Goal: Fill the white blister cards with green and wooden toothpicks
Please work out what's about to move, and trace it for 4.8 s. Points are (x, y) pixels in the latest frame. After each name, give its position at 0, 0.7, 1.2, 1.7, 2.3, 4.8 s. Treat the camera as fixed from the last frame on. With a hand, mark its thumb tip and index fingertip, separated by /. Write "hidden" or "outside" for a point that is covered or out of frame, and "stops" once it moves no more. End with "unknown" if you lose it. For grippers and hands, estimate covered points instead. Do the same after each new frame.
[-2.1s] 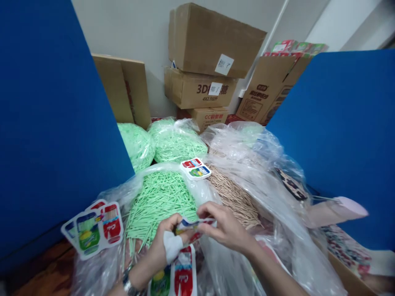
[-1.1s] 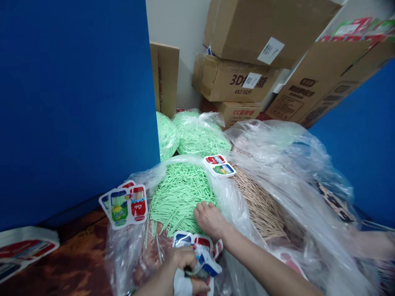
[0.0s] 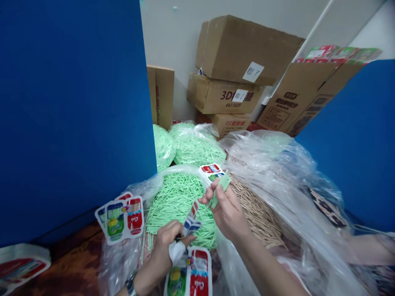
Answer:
green and red printed pouch: (189, 226) (190, 222) (189, 223) (191, 220) (169, 235) (131, 217)
bunch of green sticks: (219, 189) (214, 200) (202, 210) hidden hidden hidden
left hand: (190, 235)/(177, 244) (192, 227)/(186, 238) (191, 225)/(185, 235) unknown
right hand: (218, 187)/(211, 187) (210, 200)/(201, 201) (203, 214)/(194, 203) (202, 205)/(204, 205) (204, 222)/(203, 220) (268, 242)/(266, 239)

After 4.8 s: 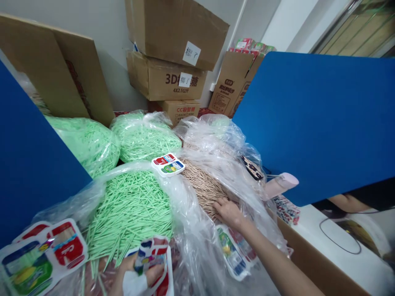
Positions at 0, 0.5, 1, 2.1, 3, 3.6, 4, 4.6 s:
green and red printed pouch: hidden hidden hidden (200, 208) (189, 212) (138, 281) (156, 286) (152, 276)
bunch of wooden-colored sticks: hidden hidden (219, 189) (222, 186) (197, 205) hidden hidden hidden
right hand: (218, 212)/(217, 210) (216, 206)/(213, 208) (218, 191)/(217, 195) (217, 191)/(209, 188) (201, 198)/(197, 195) (152, 261)/(149, 264) (166, 222)/(162, 223) (162, 215)/(160, 218)

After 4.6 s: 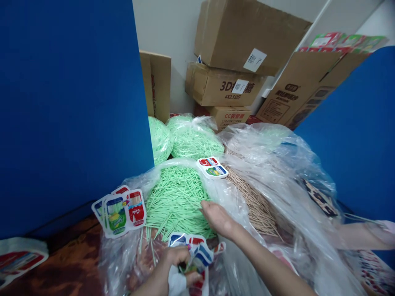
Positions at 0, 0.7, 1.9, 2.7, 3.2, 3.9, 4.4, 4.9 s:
green and red printed pouch: (201, 259) (186, 232) (188, 211) (164, 233) (127, 216) (135, 213) stops
green and red printed pouch: (186, 247) (186, 247) (186, 247) (186, 247) (186, 267) (191, 255) (200, 245) hidden
bunch of green sticks: (204, 203) (210, 183) hidden hidden hidden hidden hidden hidden
left hand: (196, 272)/(184, 273) (186, 240)/(175, 250) (187, 220)/(188, 223) (160, 239)/(160, 231) (124, 215)/(109, 203) (197, 261)/(194, 235) (217, 257)/(207, 257) unknown
right hand: (204, 210)/(202, 213) (210, 188)/(204, 194) (203, 191)/(201, 189) (197, 230)/(193, 224) (202, 241)/(202, 243) (203, 239)/(199, 247) (225, 247)/(216, 240) (258, 222)/(254, 221)

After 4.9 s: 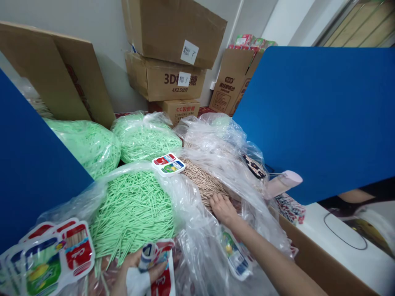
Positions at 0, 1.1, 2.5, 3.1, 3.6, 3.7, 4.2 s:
green and red printed pouch: hidden (190, 222) (203, 212) (202, 211) (191, 211) (184, 216) (176, 227)
bunch of wooden-colored sticks: hidden (224, 194) (229, 193) (216, 198) hidden hidden hidden
right hand: (215, 204)/(213, 205) (225, 180)/(223, 182) (226, 191)/(217, 191) (222, 194)/(211, 184) (219, 187)/(212, 184) (215, 196)/(212, 199) (217, 200)/(218, 203)

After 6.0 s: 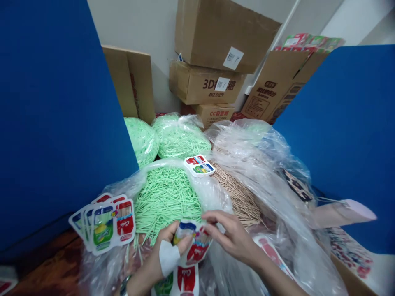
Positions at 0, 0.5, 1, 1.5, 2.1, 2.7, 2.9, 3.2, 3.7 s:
green and red printed pouch: (192, 242) (171, 258) (177, 287) (178, 287) (177, 286) (180, 286) (178, 289) (188, 285) (189, 281)
left hand: (193, 240)/(189, 242) (175, 274)/(160, 282) outside outside outside outside outside outside outside
right hand: (206, 231)/(201, 224) (179, 252)/(177, 256) (154, 236)/(153, 236) (173, 225)/(169, 222) (162, 228)/(159, 225) (175, 233)/(175, 232) (183, 215)/(185, 215) (181, 206)/(187, 204) (184, 206)/(185, 204)

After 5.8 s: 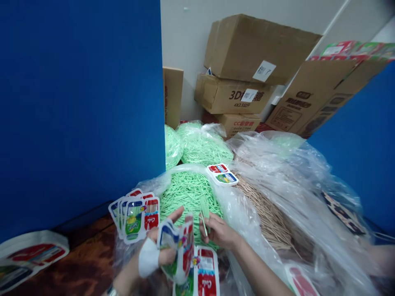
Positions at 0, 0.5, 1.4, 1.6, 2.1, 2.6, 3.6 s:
green and red printed pouch: hidden (183, 230) (182, 217) (187, 222) (186, 225) (185, 218) (172, 228)
bunch of green sticks: (204, 215) (198, 235) (220, 202) (221, 198) (214, 206) hidden hidden
right hand: (203, 220)/(202, 224) (195, 230)/(189, 236) (216, 200)/(210, 200) (218, 198)/(206, 202) (204, 207)/(194, 210) (197, 216)/(194, 195) (202, 220)/(200, 215)

